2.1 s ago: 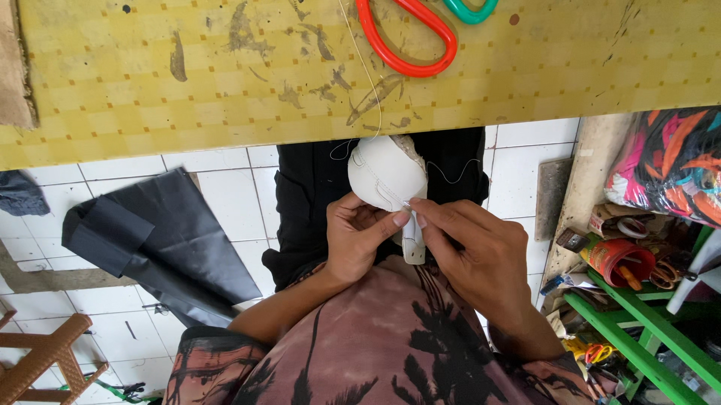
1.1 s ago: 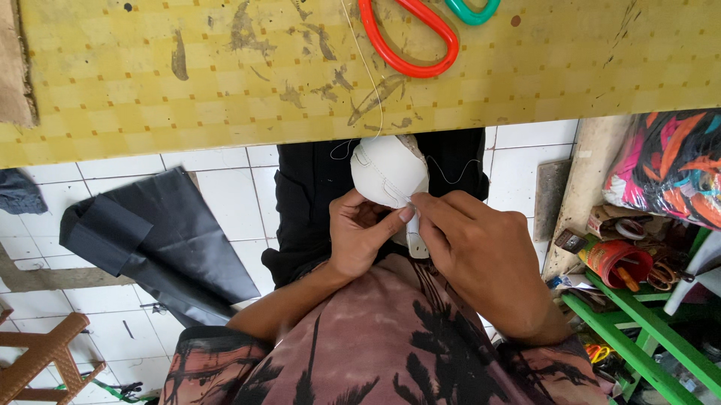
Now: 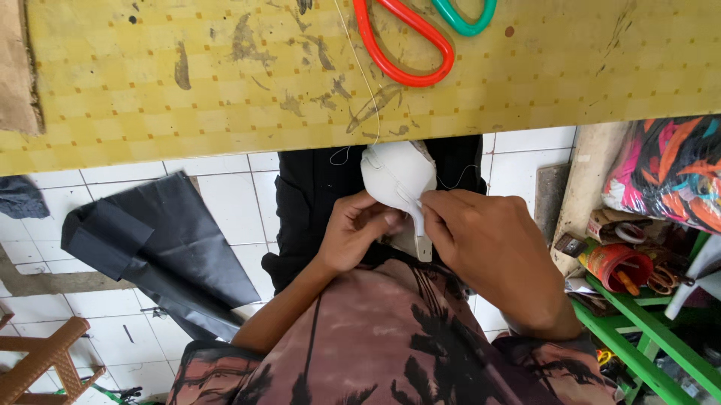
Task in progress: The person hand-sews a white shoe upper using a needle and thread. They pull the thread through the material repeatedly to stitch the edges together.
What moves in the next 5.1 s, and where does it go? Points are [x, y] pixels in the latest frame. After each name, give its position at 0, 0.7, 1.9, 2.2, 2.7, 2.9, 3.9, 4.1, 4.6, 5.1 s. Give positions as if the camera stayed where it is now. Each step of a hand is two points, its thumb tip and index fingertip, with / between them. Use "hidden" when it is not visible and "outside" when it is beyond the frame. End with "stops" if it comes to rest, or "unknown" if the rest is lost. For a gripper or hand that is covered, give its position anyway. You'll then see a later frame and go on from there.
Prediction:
white shoe upper: [402, 191] [400, 189] [390, 191] [386, 191] [385, 194] [387, 192] [382, 195] stops
sewing needle with white thread: hidden hidden hidden hidden [422, 199] [432, 226] [458, 172] [449, 178] [423, 194] [393, 212]
left hand: [395, 216]/[405, 202] [398, 201]/[401, 194] [386, 207]/[389, 204] [404, 220]/[379, 226] [394, 222]/[387, 209] [401, 221]/[397, 198] [392, 223]/[387, 201] [384, 224]/[386, 211] [330, 210]/[350, 210] [383, 217]/[379, 193]
right hand: [432, 213]/[436, 222] [441, 219]/[439, 214] [412, 210]/[419, 210] [409, 207]/[404, 211] [430, 202]/[424, 206] [432, 260]/[413, 238] [479, 172]/[479, 167] [499, 179]/[499, 172] [403, 196]/[393, 184] [403, 200]/[403, 205]

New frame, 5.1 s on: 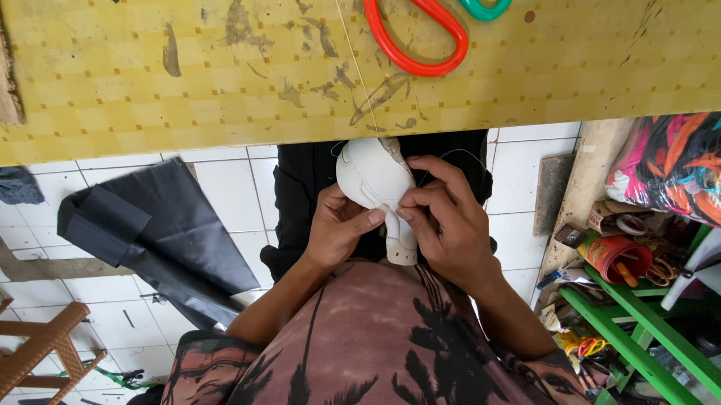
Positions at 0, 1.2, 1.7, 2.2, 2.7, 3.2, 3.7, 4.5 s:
white shoe upper: [381, 189] [381, 189] [387, 189] [392, 187] [392, 187] [394, 187] [395, 186] [401, 184]
sewing needle with white thread: [395, 211] [402, 219] [403, 213] [404, 207] [405, 204] [406, 203] [409, 204] [414, 200]
left hand: [384, 213]/[380, 189] [383, 219]/[382, 192] [393, 219]/[389, 187] [401, 215]/[397, 195] [401, 214]/[397, 194] [403, 214]/[398, 198] [407, 214]/[402, 193] [415, 207]/[408, 207]
right hand: [405, 199]/[405, 204] [411, 211]/[408, 217] [432, 194]/[437, 179] [436, 233]/[415, 202] [431, 217]/[412, 200] [429, 217]/[412, 200] [435, 219]/[417, 200] [429, 210]/[426, 216]

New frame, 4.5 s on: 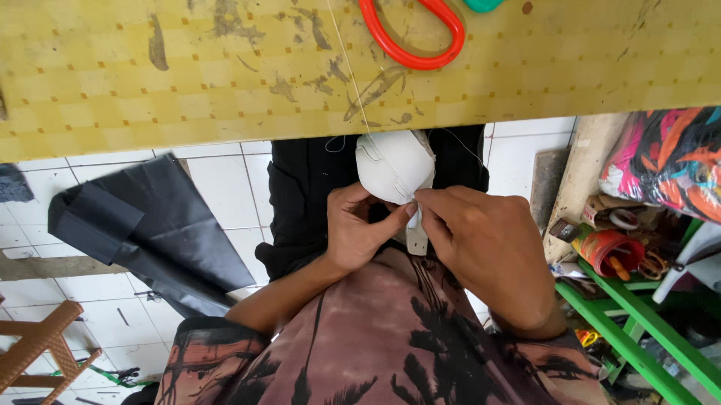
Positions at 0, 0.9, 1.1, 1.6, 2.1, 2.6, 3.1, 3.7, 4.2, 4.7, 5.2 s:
sewing needle with white thread: [412, 197] [367, 169] hidden hidden hidden hidden [423, 211] [417, 203] [411, 196] [410, 198] [419, 196]
left hand: [413, 204]/[406, 204] [362, 174]/[365, 172] [399, 190]/[404, 171] [404, 196]/[408, 189] [403, 200]/[407, 192] [404, 215]/[399, 183] [425, 217]/[393, 220] [417, 214]/[386, 218] [398, 207]/[389, 170] [408, 207]/[400, 176] [421, 206]/[414, 184]
right hand: [427, 207]/[425, 213] [443, 203]/[448, 201] [450, 204]/[457, 202] [426, 189]/[426, 201] [423, 198]/[422, 207] [423, 199]/[410, 201] [433, 208]/[431, 205] [420, 198]/[421, 199] [438, 206]/[417, 196] [427, 206]/[413, 200] [430, 193]/[422, 196]

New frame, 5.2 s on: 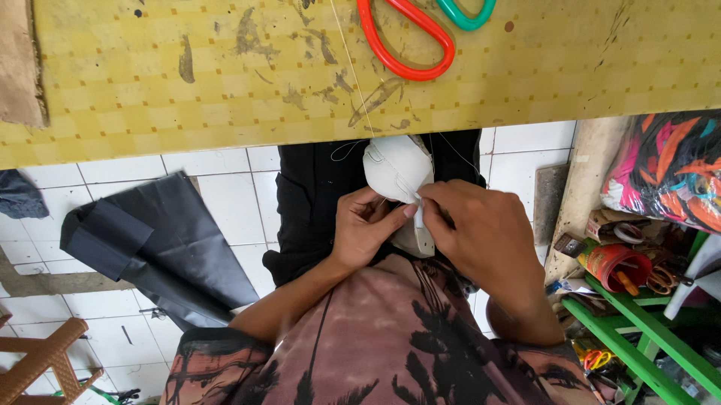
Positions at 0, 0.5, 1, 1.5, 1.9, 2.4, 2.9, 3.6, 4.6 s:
sewing needle with white thread: [417, 197] hidden hidden hidden hidden [421, 225] [427, 209] hidden [415, 170]
left hand: [419, 209]/[412, 188] [404, 202]/[407, 192] [380, 187]/[384, 189] [406, 204]/[407, 199] [398, 207]/[398, 193] [401, 217]/[398, 200] [409, 211]/[393, 202] [404, 208]/[379, 210] [406, 201]/[402, 183]
right hand: [426, 193]/[420, 197] [434, 192]/[428, 199] [438, 195]/[437, 205] [428, 199]/[427, 210] [420, 204]/[416, 215] [431, 232]/[425, 244] [437, 214]/[432, 216] [436, 258]/[414, 220] [438, 221]/[414, 182]

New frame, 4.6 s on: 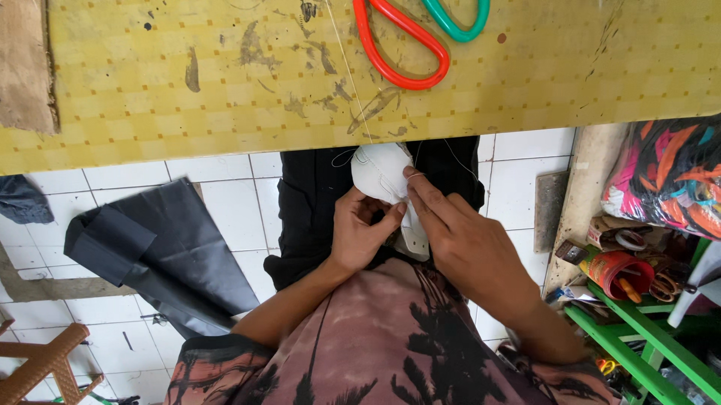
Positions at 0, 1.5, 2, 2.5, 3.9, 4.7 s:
sewing needle with white thread: [412, 174] [423, 169] [425, 179] [456, 205] [409, 211] [404, 211]
left hand: [404, 205]/[401, 187] [400, 209]/[397, 200] [400, 210]/[378, 218] [391, 210]/[376, 204] [390, 215]/[388, 194] [390, 216]/[387, 194]
right hand: [436, 225]/[412, 186] [428, 168]/[421, 157] [444, 188]/[428, 186] [484, 221]/[468, 224] [415, 204]/[418, 208] [411, 202]/[412, 207]

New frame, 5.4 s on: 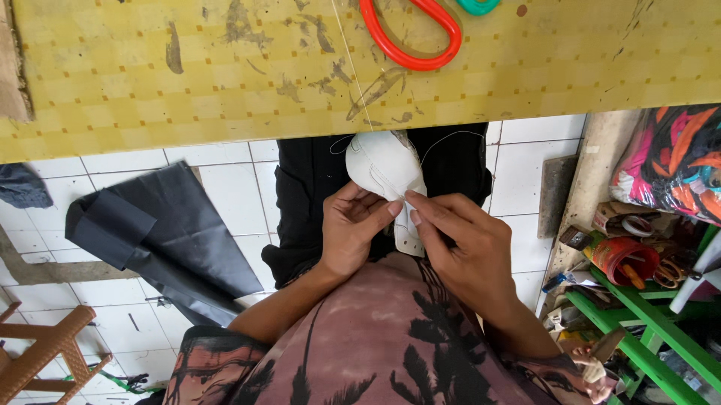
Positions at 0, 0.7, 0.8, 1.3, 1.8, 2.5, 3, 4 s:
left hand: [403, 205]/[393, 175] [403, 206]/[392, 176] [403, 206]/[392, 176] [403, 206]/[392, 178] [404, 203]/[391, 177] [401, 199]/[393, 181] [392, 200]/[398, 194] [396, 197]/[400, 191]
right hand: [415, 210]/[403, 198] [414, 201]/[401, 195] [414, 200]/[401, 196] [415, 199]/[403, 198] [411, 193]/[404, 200] [407, 188]/[407, 206] [426, 200]/[425, 206] [422, 190]/[421, 202]

